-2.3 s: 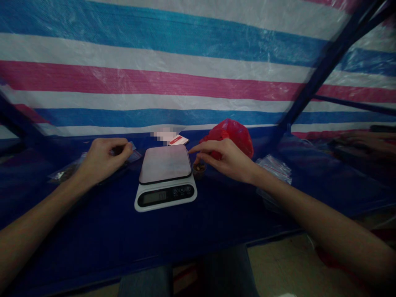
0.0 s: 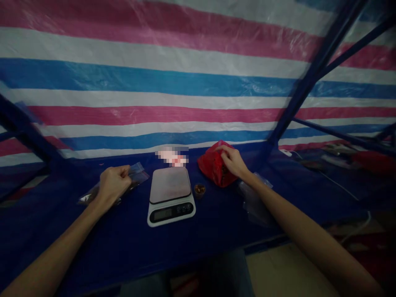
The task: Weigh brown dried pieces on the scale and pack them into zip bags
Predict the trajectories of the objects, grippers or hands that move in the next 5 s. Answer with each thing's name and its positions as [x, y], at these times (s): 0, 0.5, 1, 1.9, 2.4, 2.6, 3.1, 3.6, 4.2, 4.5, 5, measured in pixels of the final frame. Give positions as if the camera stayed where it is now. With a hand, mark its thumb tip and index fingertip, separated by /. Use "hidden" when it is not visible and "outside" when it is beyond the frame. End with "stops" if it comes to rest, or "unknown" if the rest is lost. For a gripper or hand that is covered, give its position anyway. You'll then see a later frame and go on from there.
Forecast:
right hand: [222, 154]/[213, 152] [220, 157]/[212, 155] [217, 158]/[211, 158] [221, 155]/[215, 155] [219, 156]/[212, 156] [219, 156]/[210, 155] [221, 156]/[212, 154] [221, 156]/[212, 154] [257, 141]/[246, 138] [281, 192]/[268, 185] [266, 192]/[264, 184]

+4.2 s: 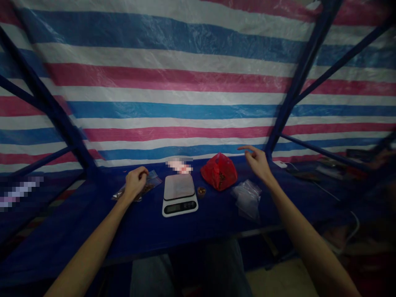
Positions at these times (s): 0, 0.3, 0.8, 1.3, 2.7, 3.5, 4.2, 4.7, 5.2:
right hand: [244, 154]/[236, 151] [264, 193]/[256, 188] [255, 194]/[254, 188] [245, 186]/[244, 187] [185, 189]/[179, 184] [204, 197]/[199, 183] [195, 184]/[189, 180] [203, 190]/[197, 194] [199, 174]/[192, 170]

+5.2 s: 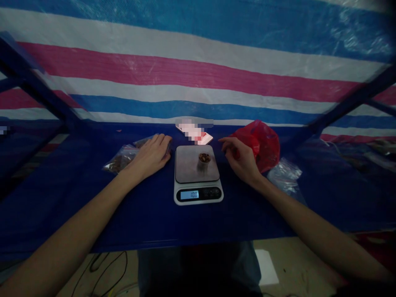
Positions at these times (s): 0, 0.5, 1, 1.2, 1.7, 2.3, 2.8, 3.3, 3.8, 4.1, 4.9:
small clear plastic cup: [204, 162] [204, 162] [204, 161] [204, 158] [177, 145] [173, 137] [170, 129] [232, 167] hidden hidden hidden
clear zip bag: hidden hidden hidden hidden hidden hidden [160, 143] [152, 132] [205, 149] [202, 155] [207, 163]
left hand: [169, 150]/[172, 143] [165, 147]/[169, 138] [168, 145]/[173, 143] [169, 145]/[174, 143] [175, 150]/[177, 144] [175, 147]/[173, 140] [177, 146]/[171, 141] [169, 134]/[161, 128] [225, 151]/[223, 127] [197, 145]/[194, 149] [195, 150]/[193, 155]
right hand: [228, 151]/[219, 143] [208, 166]/[207, 147] [204, 162]/[203, 150] [204, 159]/[204, 150] [176, 153]/[174, 143] [174, 145]/[152, 146] [177, 133]/[160, 124] [234, 168]/[234, 171] [199, 152]/[194, 148] [206, 149]/[204, 149] [219, 145]/[217, 151]

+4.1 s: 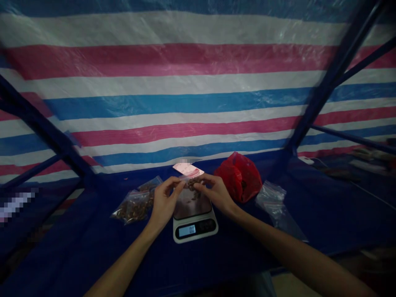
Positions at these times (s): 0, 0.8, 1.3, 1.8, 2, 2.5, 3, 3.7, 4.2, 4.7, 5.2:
clear zip bag: [190, 190] [194, 196] [190, 198] [192, 201] [193, 200] [193, 202] [192, 203] [193, 203] [193, 202] [121, 205] [131, 202]
left hand: [185, 182]/[184, 186] [184, 186]/[183, 191] [184, 186]/[185, 191] [184, 185]/[184, 190] [186, 186]/[185, 191] [191, 191]/[191, 198] [191, 191]/[191, 196] [191, 193]/[190, 201] [189, 186]/[187, 192] [113, 194]/[114, 191] [129, 188]/[129, 190]
right hand: [192, 185]/[192, 184] [200, 180]/[200, 185] [194, 188]/[191, 194] [196, 185]/[193, 192] [196, 184]/[196, 192] [191, 193]/[191, 195] [191, 192]/[193, 195] [192, 195]/[192, 200] [190, 188]/[185, 188] [266, 209]/[253, 198] [268, 200]/[265, 198]

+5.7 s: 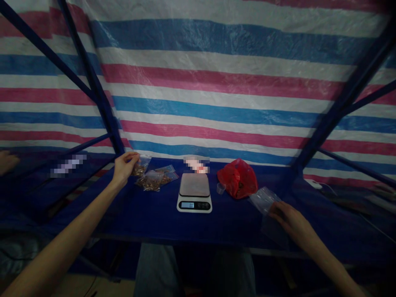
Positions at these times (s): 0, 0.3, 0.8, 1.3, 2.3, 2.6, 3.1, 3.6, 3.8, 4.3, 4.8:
clear zip bag: [140, 166] [141, 173] [151, 175] stops
clear zip bag: [273, 223] [265, 216] [201, 192] hidden hidden hidden hidden hidden hidden hidden hidden
left hand: [141, 156]/[139, 155] [142, 161]/[138, 158] [201, 205]/[211, 180] [199, 203]/[207, 199] [186, 180]/[187, 172] [185, 174]/[187, 171] [177, 172]/[180, 167] [171, 172]/[174, 165] [171, 173]/[173, 167] stops
right hand: [270, 212]/[271, 215] [267, 202]/[267, 205] [213, 200]/[207, 202] [187, 228]/[187, 203] [235, 185]/[229, 182] [235, 182]/[230, 181] [235, 178]/[228, 176] [236, 179]/[231, 178] [242, 177]/[237, 178] [234, 183]/[230, 181] [237, 175]/[233, 174]

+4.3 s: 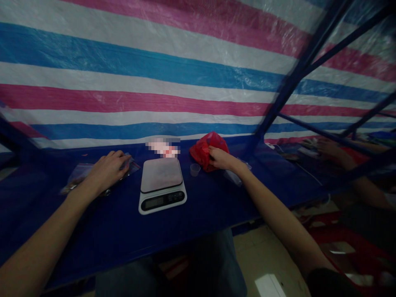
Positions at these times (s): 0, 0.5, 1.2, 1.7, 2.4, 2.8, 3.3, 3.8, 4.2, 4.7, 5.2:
right hand: [208, 160]/[204, 158] [210, 151]/[206, 151] [205, 151]/[204, 149] [197, 167]/[193, 166] [212, 161]/[209, 159] [209, 159]/[206, 157] [211, 155]/[207, 156] [219, 137]/[217, 134] [194, 164]/[193, 162] [194, 164]/[194, 160] [206, 145]/[201, 145]

